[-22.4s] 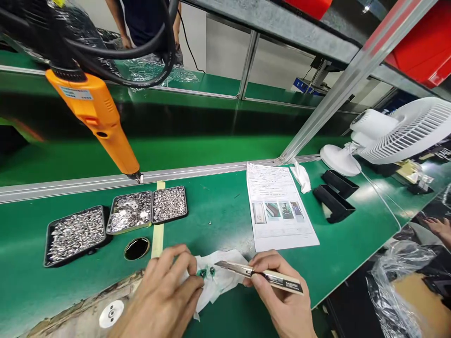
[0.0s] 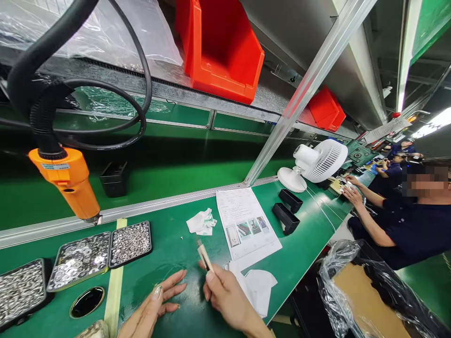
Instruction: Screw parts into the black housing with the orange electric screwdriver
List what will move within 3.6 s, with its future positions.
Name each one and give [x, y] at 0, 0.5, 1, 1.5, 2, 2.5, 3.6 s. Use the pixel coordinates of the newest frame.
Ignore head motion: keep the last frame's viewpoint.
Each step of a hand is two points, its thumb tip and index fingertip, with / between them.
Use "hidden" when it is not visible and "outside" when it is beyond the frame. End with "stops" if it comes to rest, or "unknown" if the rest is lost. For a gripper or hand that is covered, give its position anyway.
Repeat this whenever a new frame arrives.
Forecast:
cream utility knife: [206, 260] [196, 274] stops
left hand: [159, 277]/[183, 271] [167, 251]/[175, 245] [191, 215]/[194, 220] [199, 215]/[198, 219] [199, 214]/[200, 220] [197, 209]/[201, 217] [203, 221]/[200, 229]
right hand: [207, 269]/[195, 263] [207, 226]/[214, 214] [214, 223]/[218, 218] [212, 221]/[216, 220] [208, 217]/[210, 220] [199, 228]/[199, 216] [200, 228]/[187, 219]

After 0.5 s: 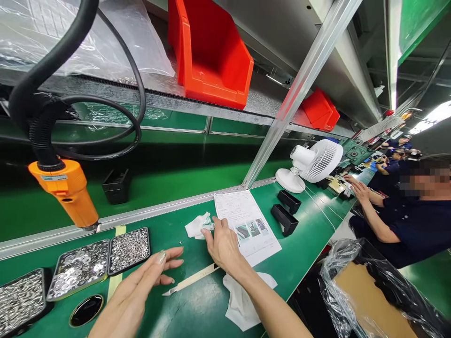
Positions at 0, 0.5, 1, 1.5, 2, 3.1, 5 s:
left hand: [164, 257]/[173, 252] [188, 220]/[192, 226] [197, 220]/[197, 224] [197, 219]/[199, 225] [195, 214]/[200, 222] [201, 226]/[199, 235] unknown
right hand: [206, 231]/[213, 219] [213, 228]/[217, 222] [211, 226]/[215, 224] [207, 222]/[209, 224] [198, 233]/[197, 221] [199, 233]/[185, 224] [196, 226]/[194, 229]

